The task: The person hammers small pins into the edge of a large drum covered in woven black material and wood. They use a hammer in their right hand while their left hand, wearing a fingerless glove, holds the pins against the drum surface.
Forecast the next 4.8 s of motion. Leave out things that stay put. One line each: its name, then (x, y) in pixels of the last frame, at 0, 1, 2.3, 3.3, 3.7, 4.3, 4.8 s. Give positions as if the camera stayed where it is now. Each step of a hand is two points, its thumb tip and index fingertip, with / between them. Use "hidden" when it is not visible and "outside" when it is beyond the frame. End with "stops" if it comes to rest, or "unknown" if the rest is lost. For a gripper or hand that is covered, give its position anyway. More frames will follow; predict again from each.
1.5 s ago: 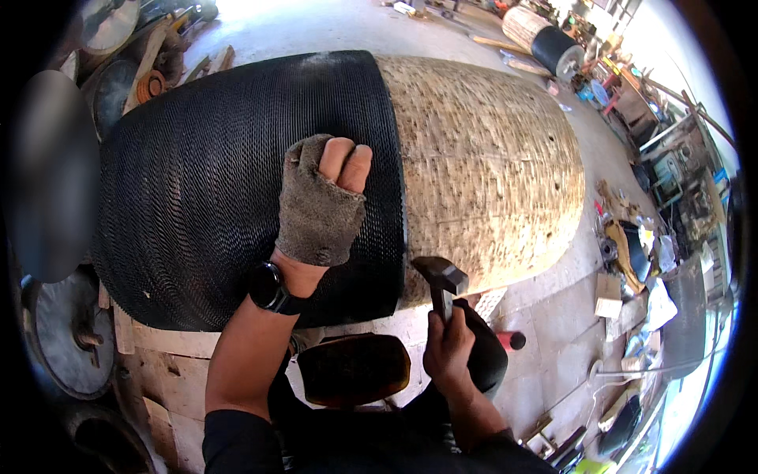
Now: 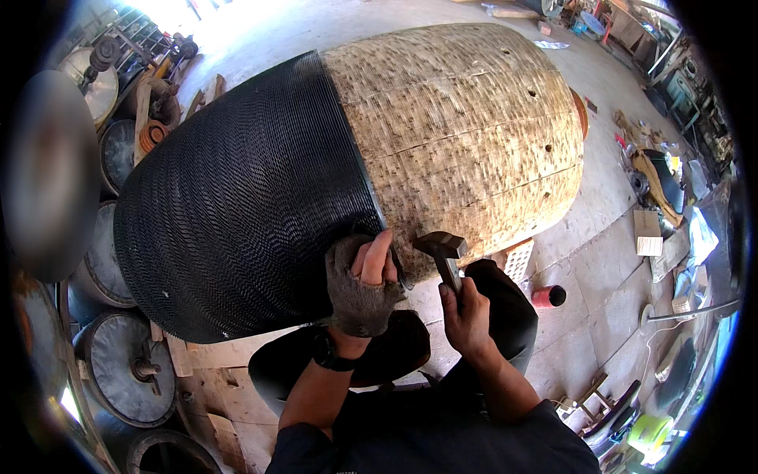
steel hammer: (445, 258) (438, 263) (438, 262) (439, 260) (436, 264) (432, 273) (435, 271)
left hand: (393, 265)/(390, 230) (407, 249)/(384, 209) (402, 254)/(384, 209) (394, 255)/(383, 212) (394, 258)/(386, 216) (413, 251)/(385, 214) (414, 251)/(384, 211)

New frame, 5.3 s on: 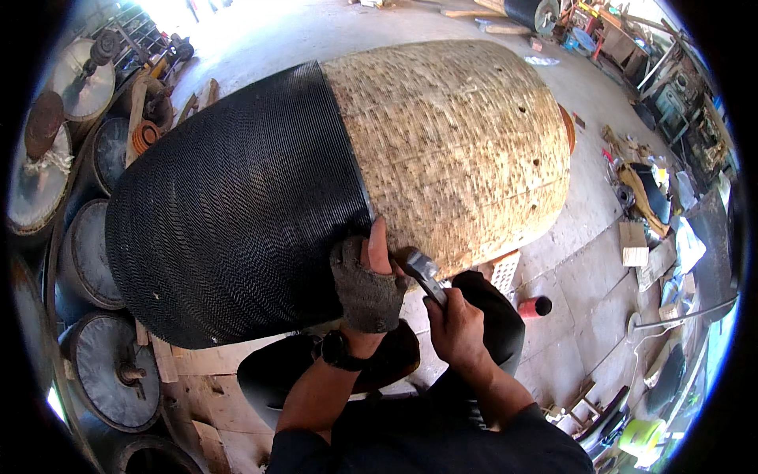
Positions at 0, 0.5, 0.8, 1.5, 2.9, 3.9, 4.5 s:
steel hammer: (425, 275) (428, 270) (444, 274) (467, 281) (475, 294) (488, 311) (459, 273)
left hand: (401, 262)/(378, 220) (401, 256)/(371, 214) (385, 308)/(382, 276) (410, 353)/(410, 341) (352, 274)/(342, 254) (311, 211)/(313, 185) (309, 202)/(315, 180)
right hand: (428, 307)/(442, 300) (428, 299)/(440, 294) (437, 303)/(447, 295) (443, 305)/(450, 296) (449, 307)/(451, 308) (447, 318)/(450, 315) (440, 310)/(449, 294)

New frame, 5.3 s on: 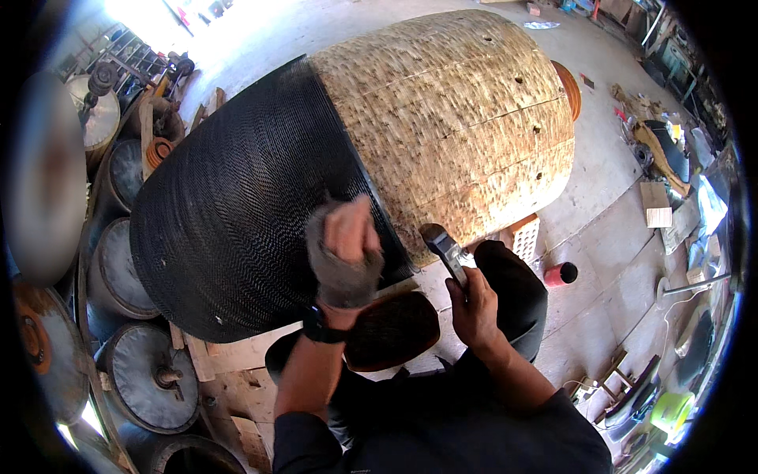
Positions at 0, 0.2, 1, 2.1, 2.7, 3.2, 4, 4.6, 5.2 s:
steel hammer: (445, 251) (443, 252) (432, 242) (432, 239) (515, 295) (444, 241) (474, 245) (450, 287) (438, 302)
large wooden drum half covered in black: (353, 172) (353, 172) (353, 172) (353, 172) (353, 172) (347, 177) (346, 177) (364, 178) (361, 187)
left hand: (369, 223)/(366, 197) (386, 243)/(381, 216) (390, 235)/(375, 192) (427, 334)/(423, 326) (362, 263)/(360, 245) (317, 206)/(311, 187) (310, 199)/(311, 178) (304, 180)/(301, 168) (293, 178)/(292, 160)
right hand: (450, 284)/(459, 273) (447, 286)/(456, 275) (440, 280)/(447, 266) (440, 270)/(446, 270) (469, 281)/(461, 280) (446, 274)/(452, 275) (463, 284)/(465, 280) (454, 321)/(467, 322) (441, 333)/(451, 333)

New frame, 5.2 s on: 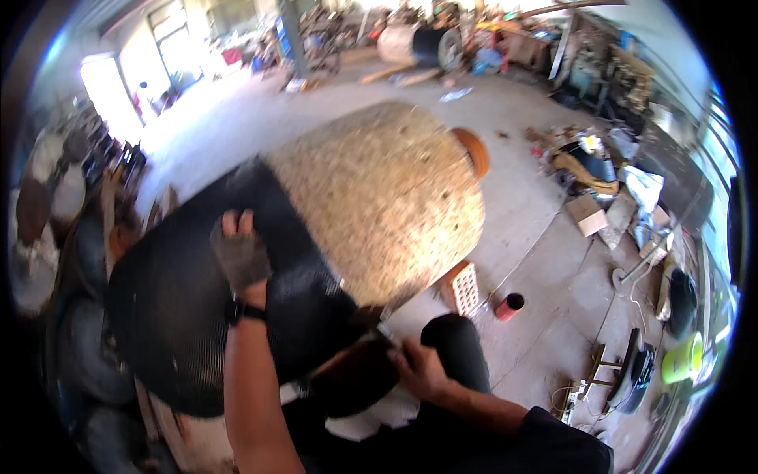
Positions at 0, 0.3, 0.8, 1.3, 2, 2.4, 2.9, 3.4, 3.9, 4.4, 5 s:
steel hammer: (381, 328) (395, 314) (402, 296) (433, 310) (418, 325) (407, 328) (384, 286) (394, 280) (384, 278) (456, 274) (384, 280)
large wooden drum half covered in black: (303, 246) (304, 258) stops
left hand: (249, 228)/(248, 211) (249, 224)/(251, 207) (322, 260)/(322, 243) (299, 278)/(301, 265) (302, 277)/(302, 261) (343, 284)/(338, 261) (351, 283)/(328, 247) (352, 282)/(322, 244) (394, 359)/(389, 347) (406, 379)/(402, 369) (340, 314)/(330, 300)
right hand: (390, 355)/(402, 356) (402, 343)/(406, 343) (407, 328)/(412, 328) (451, 312)/(459, 303) (433, 332)/(444, 325) (432, 342)/(442, 338) (398, 314)/(404, 305) (400, 308)/(408, 297) (399, 303)/(405, 299) (426, 301)/(420, 307) (401, 310)/(403, 313)

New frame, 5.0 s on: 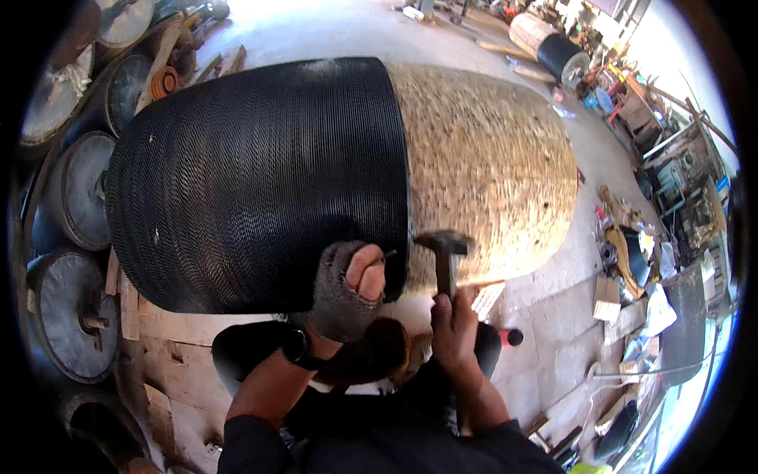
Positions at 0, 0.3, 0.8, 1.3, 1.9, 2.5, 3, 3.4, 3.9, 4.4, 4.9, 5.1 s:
steel hammer: (444, 257) (445, 253) (473, 290) (454, 251) (471, 266) (445, 261) (496, 303) (468, 302) (442, 307) (438, 302) (437, 290) (444, 298)
large wooden drum half covered in black: (353, 184) (354, 180) (357, 181) (356, 183) (356, 182) (353, 181) (359, 182) (358, 193) (361, 199) stops
left hand: (384, 275)/(386, 256) (356, 192)/(377, 167) (360, 189)/(376, 167) (359, 192)/(367, 169) (353, 189)/(367, 169) (352, 183)/(366, 162) (356, 181)/(372, 157) (347, 176)/(361, 153) (346, 165)/(356, 148) (406, 283)/(422, 258) (414, 280)/(418, 236) (422, 278)/(421, 237)
right hand: (444, 300)/(442, 303) (446, 294)/(447, 293) (449, 314)/(450, 308) (449, 285)/(437, 299) (460, 298)/(450, 301) (437, 294)/(444, 301) (455, 310)/(458, 308) (451, 311)/(456, 306) (435, 340)/(444, 338) (432, 336)/(440, 334) (437, 325)/(447, 317) (437, 325)/(447, 319)

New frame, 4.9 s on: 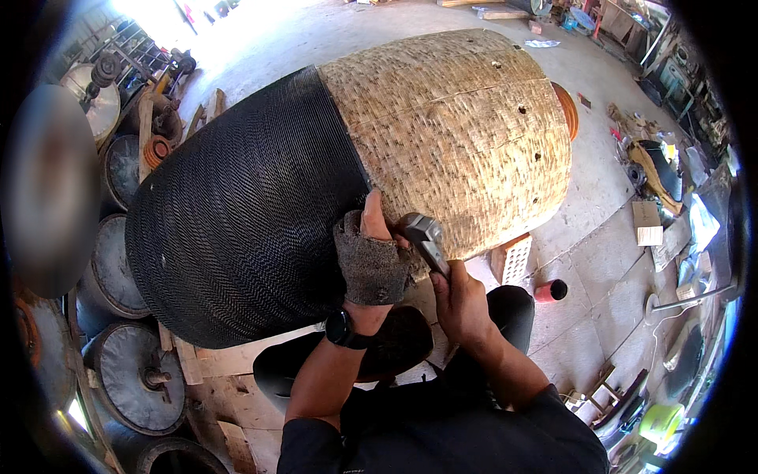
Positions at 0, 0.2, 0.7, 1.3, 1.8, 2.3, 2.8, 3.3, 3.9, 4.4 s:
steel hammer: (426, 242) (436, 249) (449, 247) (430, 237) (449, 248) (499, 281) (448, 249) (450, 263) (444, 287) (444, 277)
large wooden drum half covered in black: (352, 182) (352, 182) (352, 182) (352, 182) (352, 182) (352, 182) (348, 191) (357, 201) (367, 218) (367, 218)
left hand: (395, 237)/(376, 190) (400, 233)/(373, 188) (429, 335)/(426, 315) (425, 338)/(424, 323) (427, 335)/(421, 326) (395, 296)/(392, 281) (324, 221)/(324, 202) (311, 210)/(312, 193) (389, 271)/(389, 253) (396, 274)/(392, 250)
right hand: (436, 279)/(446, 268) (436, 279)/(447, 271) (449, 279)/(453, 270) (438, 272)/(447, 263) (448, 283)/(453, 285) (459, 289)/(457, 284) (446, 279)/(453, 274) (450, 298)/(456, 301) (445, 321)/(454, 326) (447, 312)/(453, 316)

